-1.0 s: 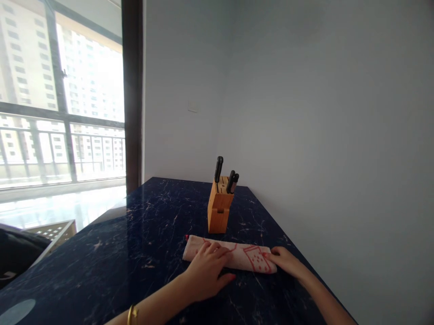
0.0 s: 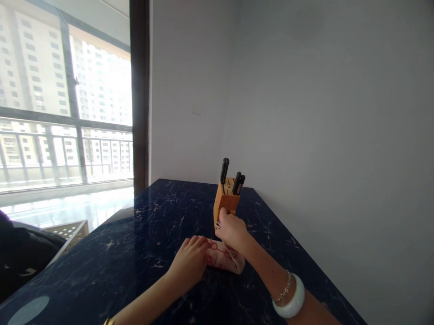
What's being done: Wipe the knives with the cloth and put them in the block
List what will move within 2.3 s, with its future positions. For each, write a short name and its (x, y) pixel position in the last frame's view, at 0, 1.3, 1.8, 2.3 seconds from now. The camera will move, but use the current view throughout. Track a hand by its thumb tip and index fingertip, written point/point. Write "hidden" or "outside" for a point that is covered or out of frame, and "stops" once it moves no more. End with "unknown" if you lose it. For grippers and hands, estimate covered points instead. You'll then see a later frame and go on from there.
white cloth with red pattern: (224, 255) (218, 253) (244, 244) (242, 244)
left hand: (204, 256)/(212, 249) (201, 246)/(199, 244) (225, 222)/(219, 211) (231, 217)/(224, 211)
right hand: (221, 227)/(221, 216) (233, 252)/(243, 264) (260, 242)/(262, 248) (258, 241)/(259, 245)

